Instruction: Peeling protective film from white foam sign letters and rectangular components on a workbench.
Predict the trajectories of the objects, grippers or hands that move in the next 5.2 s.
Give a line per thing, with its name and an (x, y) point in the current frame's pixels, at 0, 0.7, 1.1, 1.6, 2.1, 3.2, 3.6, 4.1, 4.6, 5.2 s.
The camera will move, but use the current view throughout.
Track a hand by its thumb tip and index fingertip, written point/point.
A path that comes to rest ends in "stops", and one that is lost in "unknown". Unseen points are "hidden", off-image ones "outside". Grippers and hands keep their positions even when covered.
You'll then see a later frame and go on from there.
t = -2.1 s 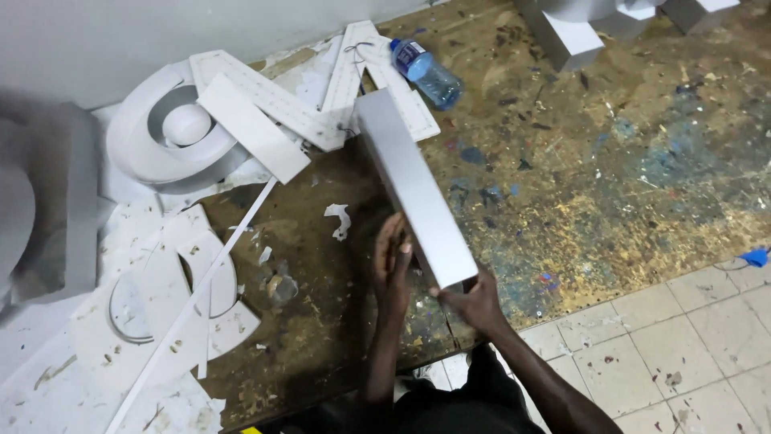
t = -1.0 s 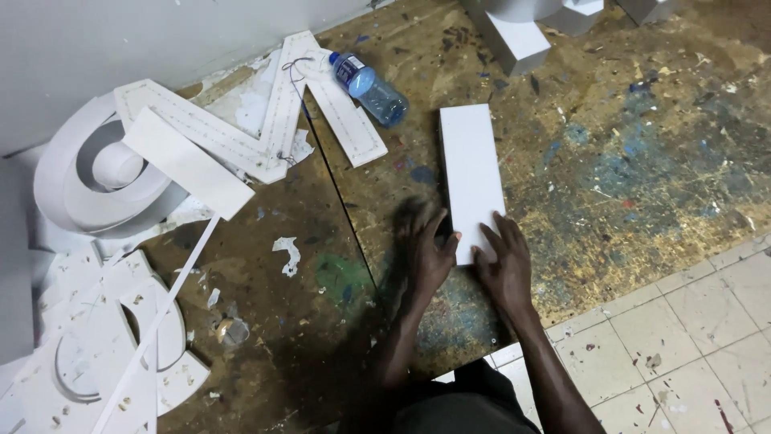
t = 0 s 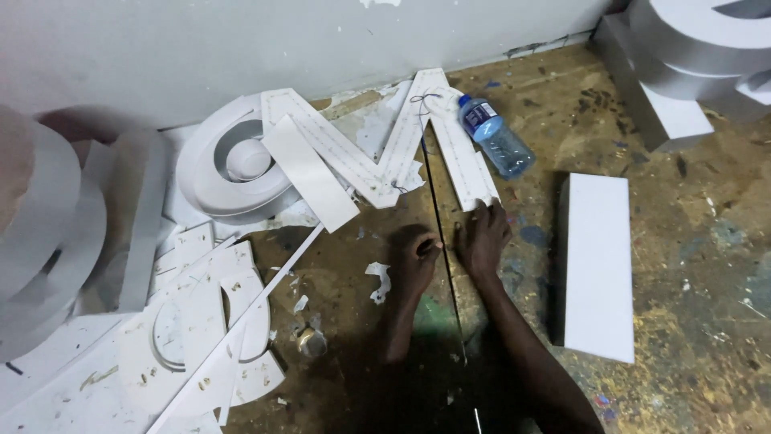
plastic bottle with blue cap: (496, 137) (496, 137) (496, 137) (496, 137) (496, 137) (563, 113) (562, 75) stops
white foam disc with wire: (447, 106) (447, 106) (447, 106) (447, 106) (447, 106) (447, 106) (452, 113) (470, 113) (462, 271) (316, 258)
left hand: (441, 242)/(436, 236) (434, 251)/(436, 256) (437, 254)/(438, 257) (433, 258)/(435, 260) (441, 257)/(441, 253) (471, 191)/(443, 173) (469, 184)/(446, 168) (488, 151)/(476, 138) (441, 239)/(443, 248) (264, 235)/(268, 228)
right hand: (457, 224)/(479, 200) (455, 227)/(471, 205) (459, 226)/(470, 208) (455, 233)/(468, 210) (453, 256)/(457, 241) (486, 179)/(515, 152) (441, 129)/(470, 94) (473, 114)/(467, 124) (462, 280)/(459, 283) (307, 267)/(314, 247)

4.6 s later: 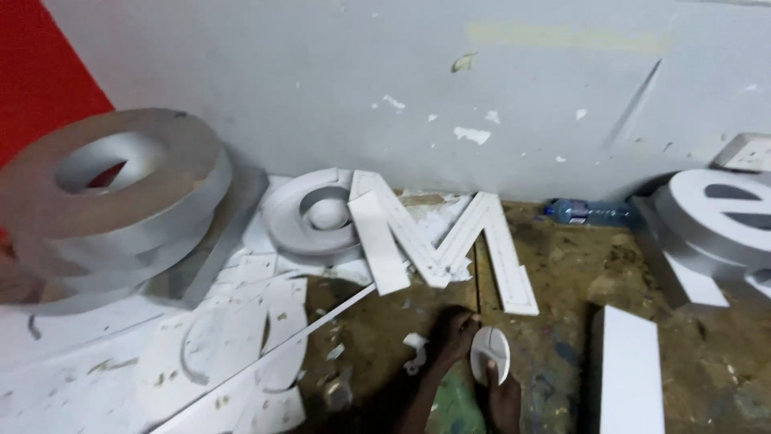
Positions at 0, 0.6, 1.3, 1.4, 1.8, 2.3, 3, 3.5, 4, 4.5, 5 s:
white foam disc with wire: (489, 356) (365, 298) (378, 296) (384, 298) (454, 403) outside (432, 389) (444, 377) (417, 392) (397, 391) (392, 395)
round white and silver letter dot shell: (328, 213) (328, 213) (320, 212) (335, 256) (400, 392) (399, 414) (399, 414) (406, 404) (398, 397) (394, 399) (392, 398)
left hand: (478, 318)/(476, 328) (328, 266)/(333, 261) (302, 220)/(297, 206) (312, 249)/(308, 236) (384, 367)/(366, 348) (401, 424)/(432, 384) (415, 408)/(406, 385) (408, 389)/(409, 383) (380, 382)/(385, 372) (374, 400)/(377, 380) (377, 412)/(378, 382)
right hand: (491, 361)/(483, 367) (363, 301)/(369, 288) (376, 297)/(386, 292) (382, 292)/(401, 287) (454, 382)/(451, 357) (476, 410)/(465, 387) (441, 381)/(435, 384) (454, 375)/(452, 369) (422, 392)/(434, 368) (397, 407)/(409, 369) (394, 414)/(404, 388)

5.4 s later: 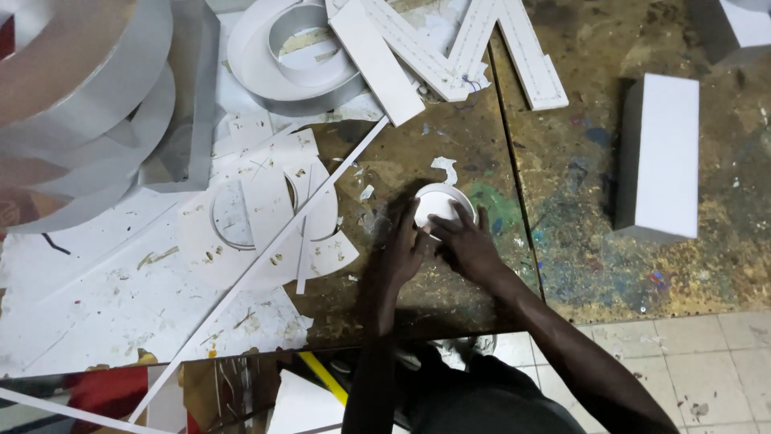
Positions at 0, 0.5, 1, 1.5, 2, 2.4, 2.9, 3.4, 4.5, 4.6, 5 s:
white rectangular letter block: (664, 156) (664, 156) (664, 156) (682, 161) (659, 183) (687, 176) stops
round white and silver letter dot shell: (443, 212) (530, 227) (735, 242) outside outside outside outside outside outside stops
left hand: (425, 230)/(419, 204) (514, 232)/(487, 197) (695, 207)/(669, 199) (705, 200)/(688, 143) (646, 219)/(666, 181) outside outside outside outside outside outside
right hand: (438, 256)/(432, 235) (550, 246)/(540, 220) outside/(751, 216) outside outside outside outside (765, 131)/(759, 132) outside/(770, 120) outside outside

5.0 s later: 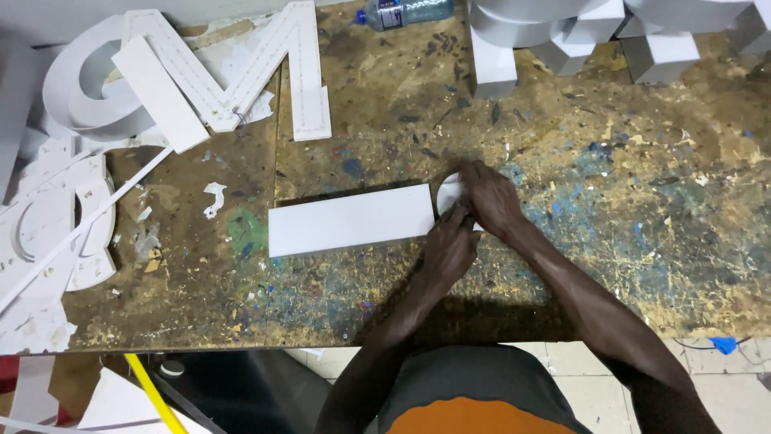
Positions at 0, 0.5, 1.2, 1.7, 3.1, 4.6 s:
peeled protective film scrap: hidden (460, 200) (452, 201) (468, 207) (478, 201) (482, 204)
left hand: (482, 236)/(475, 219) (485, 235)/(467, 229) (450, 187)/(451, 178) (443, 194)/(461, 186) (472, 222)/(476, 207) (475, 208)/(474, 212)
right hand: (467, 195)/(464, 176) (472, 192)/(468, 189) (457, 196)/(452, 194) (478, 189)/(473, 197) (487, 209)/(488, 207) (486, 211)/(488, 208)

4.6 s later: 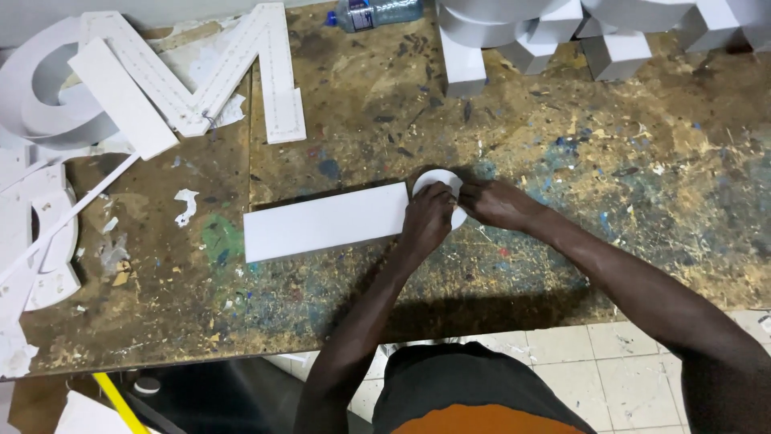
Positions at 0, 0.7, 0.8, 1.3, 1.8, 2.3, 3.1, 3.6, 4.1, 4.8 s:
peeled protective film scrap: (459, 199) (455, 195) (456, 195) (459, 201) (473, 208) (477, 162) (425, 240) (413, 256) (421, 274) (318, 289)
left hand: (453, 203)/(451, 207) (455, 201)/(452, 198) (457, 200)/(454, 197) (455, 206)/(455, 201) (449, 201)/(454, 190) (464, 203)/(440, 162) (402, 218)/(428, 218) (401, 231)/(395, 224) (395, 236)/(436, 233) (252, 283)/(260, 275)
right hand: (463, 206)/(465, 203) (477, 208)/(466, 208) (475, 208)/(467, 209) (464, 206)/(456, 193) (463, 198)/(455, 186) (481, 149)/(478, 148) (416, 237)/(413, 231) (416, 271)/(415, 252) (420, 290)/(412, 258) (275, 298)/(269, 293)

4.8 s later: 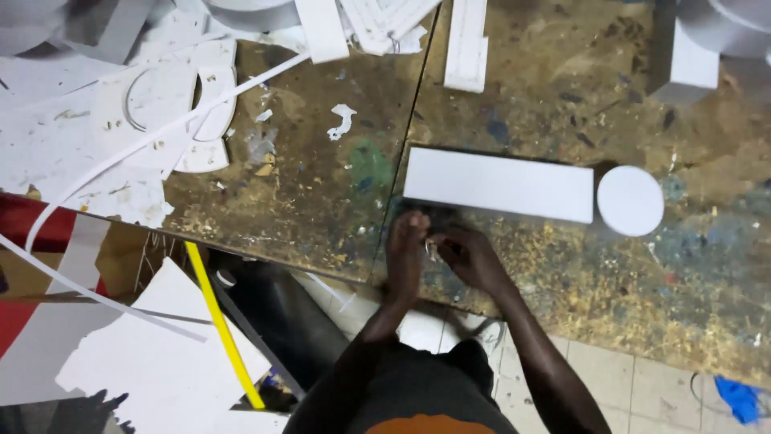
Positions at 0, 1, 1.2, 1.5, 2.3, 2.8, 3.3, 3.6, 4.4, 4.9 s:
white rectangular letter block: (499, 184) (498, 183) (499, 181) (491, 185) (510, 217) (496, 222) (501, 225) (518, 223) (552, 193) (552, 188)
round white and silver letter dot shell: (630, 201) (630, 201) (630, 201) (630, 201) (630, 201) (630, 201) (630, 201) (630, 201) (618, 200) (609, 193)
peeled protective film scrap: (431, 247) (326, 103) stops
left hand: (414, 218)/(417, 213) (504, 219)/(522, 156) (509, 214)/(522, 156) (500, 219)/(514, 165) (569, 222)/(522, 182) (528, 215)/(513, 206) (495, 192)/(496, 194) (534, 219)/(514, 205) (556, 188)/(545, 180) (558, 184)/(543, 175)
right hand: (436, 241)/(431, 234) (619, 243)/(624, 238) (585, 226)/(583, 223) (581, 235)/(587, 229) (521, 227)/(555, 212) (512, 236)/(517, 216) (525, 235)/(536, 207) (543, 229)/(550, 208) (628, 204)/(655, 204) (641, 194)/(639, 192)

